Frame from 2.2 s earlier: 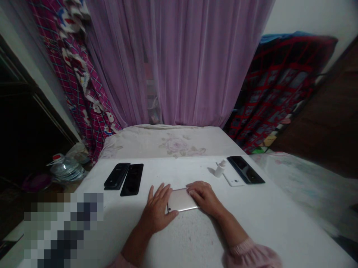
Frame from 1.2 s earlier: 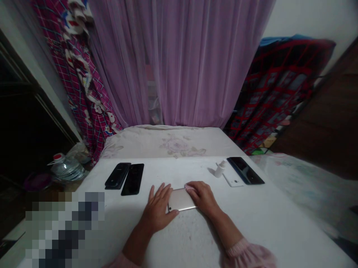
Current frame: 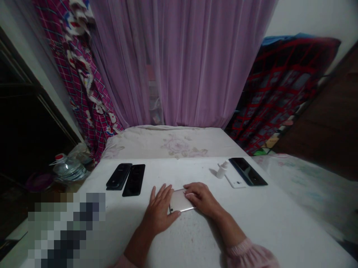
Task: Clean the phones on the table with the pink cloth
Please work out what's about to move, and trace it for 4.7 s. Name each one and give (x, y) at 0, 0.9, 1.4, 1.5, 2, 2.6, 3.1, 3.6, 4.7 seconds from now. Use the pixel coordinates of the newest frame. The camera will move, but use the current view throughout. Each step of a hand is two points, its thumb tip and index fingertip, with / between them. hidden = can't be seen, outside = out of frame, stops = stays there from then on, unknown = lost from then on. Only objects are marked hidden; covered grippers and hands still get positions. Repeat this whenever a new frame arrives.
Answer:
small pink cloth: (186, 193) (183, 190) (184, 198) (181, 194) (181, 195) (178, 192) (179, 191) (179, 202) (174, 197)
right hand: (187, 194)/(185, 195) (185, 190)/(182, 191) (184, 198)/(182, 200) (183, 194)/(181, 196) (182, 196)/(180, 198) (179, 193)/(177, 194) (179, 191)/(178, 191) (179, 203)/(176, 204) (175, 198)/(172, 199)

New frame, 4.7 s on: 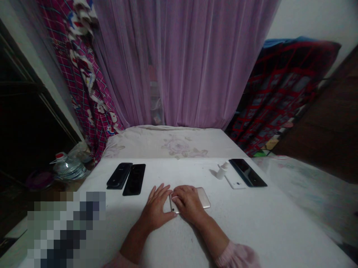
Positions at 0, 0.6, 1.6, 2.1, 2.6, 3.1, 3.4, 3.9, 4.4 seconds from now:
small pink cloth: (174, 197) (175, 205) (172, 202) (175, 204) (178, 206) (175, 194) (178, 201) (179, 195) (186, 207)
right hand: (175, 198)/(172, 199) (174, 206)/(171, 208) (171, 205)/(168, 206) (170, 192)/(169, 192) (176, 206)/(173, 206) (175, 194)/(173, 195) (177, 201)/(174, 203) (179, 195)/(176, 196) (185, 208)/(182, 210)

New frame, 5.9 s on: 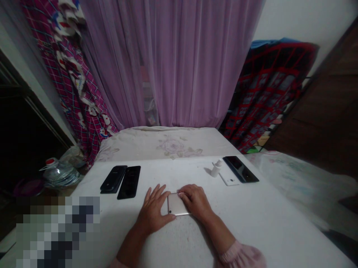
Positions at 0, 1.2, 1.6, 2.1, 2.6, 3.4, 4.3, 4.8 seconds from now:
rose gold phone: (186, 203) (187, 203) (187, 203) (187, 203) (188, 203) (188, 202) (179, 194) (250, 177)
small pink cloth: (180, 192) (196, 202) (195, 196) (200, 199) (199, 191) (199, 187) (205, 188) (208, 189)
right hand: (180, 193)/(178, 194) (194, 203)/(193, 204) (194, 196)/(192, 198) (199, 200)/(197, 201) (199, 192)/(197, 193) (200, 188)/(197, 188) (190, 194)/(190, 193) (261, 191)/(259, 183)

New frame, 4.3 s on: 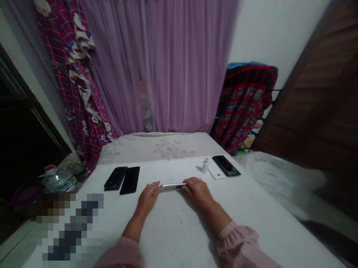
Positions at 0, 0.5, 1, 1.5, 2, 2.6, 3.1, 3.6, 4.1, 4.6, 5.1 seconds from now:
rose gold phone: (174, 186) (230, 169) (229, 157) (222, 162) (221, 167) stops
small pink cloth: (196, 182) (199, 182) (199, 182) (199, 182) (193, 181) (194, 182) (198, 182) (190, 190) (183, 182) (188, 191) (183, 181)
black phone: (130, 180) (130, 180) (130, 180) (130, 180) (132, 177) (157, 179) (172, 191) (176, 191) stops
left hand: (160, 187)/(163, 188) (163, 190)/(163, 190) (163, 191)/(164, 191) (163, 191)/(164, 191) (144, 185)/(138, 177) (154, 190)/(155, 182) (160, 184)/(165, 184) (175, 198)/(169, 183) stops
right hand: (184, 186)/(183, 185) (240, 180)/(239, 174) (235, 162)/(232, 160) (223, 166)/(223, 168) (196, 186)/(194, 178) (196, 185)/(193, 182) (200, 183)/(197, 180) (191, 189)/(187, 186) (186, 182)/(181, 181) (189, 191)/(187, 196) (185, 181)/(181, 180)

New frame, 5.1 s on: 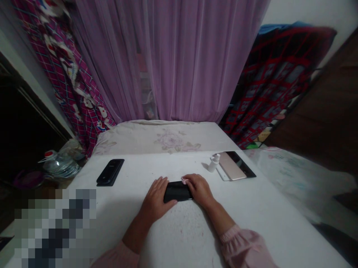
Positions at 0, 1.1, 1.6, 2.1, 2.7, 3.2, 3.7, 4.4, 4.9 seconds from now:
small pink cloth: (185, 180) (188, 182) (190, 189) (188, 183) (188, 182) (187, 181) (185, 189) (184, 194) (180, 181)
left hand: (174, 200)/(170, 181) (174, 201)/(171, 182) (174, 200)/(170, 182) (174, 200)/(169, 181) (172, 201)/(171, 182) (166, 205)/(164, 184) stops
right hand: (187, 180)/(183, 178) (189, 182)/(186, 184) (191, 190)/(188, 192) (188, 184)/(185, 184) (188, 183)/(186, 184) (188, 182)/(184, 181) (184, 189)/(181, 189) (184, 194)/(180, 195) (180, 181)/(177, 181)

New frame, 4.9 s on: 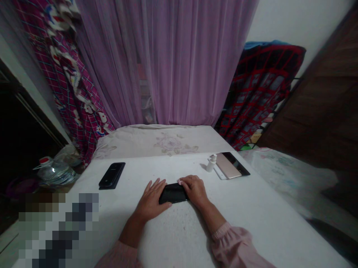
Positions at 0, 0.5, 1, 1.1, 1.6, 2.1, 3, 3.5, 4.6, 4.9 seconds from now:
small pink cloth: (180, 182) (180, 189) (178, 186) (178, 192) (174, 183) (175, 192) (172, 184) (170, 184) (194, 188) (195, 189)
black phone: (176, 193) (175, 193) (175, 193) (175, 193) (175, 193) (175, 193) (177, 193) (180, 192) (187, 191) (188, 191)
right hand: (181, 181)/(178, 181) (181, 188)/(178, 187) (179, 186)/(176, 185) (180, 190)/(176, 190) (175, 183)/(172, 183) (176, 191)/(173, 190) (173, 184)/(170, 183) (171, 183)/(168, 183) (195, 189)/(191, 188) (196, 190)/(192, 188)

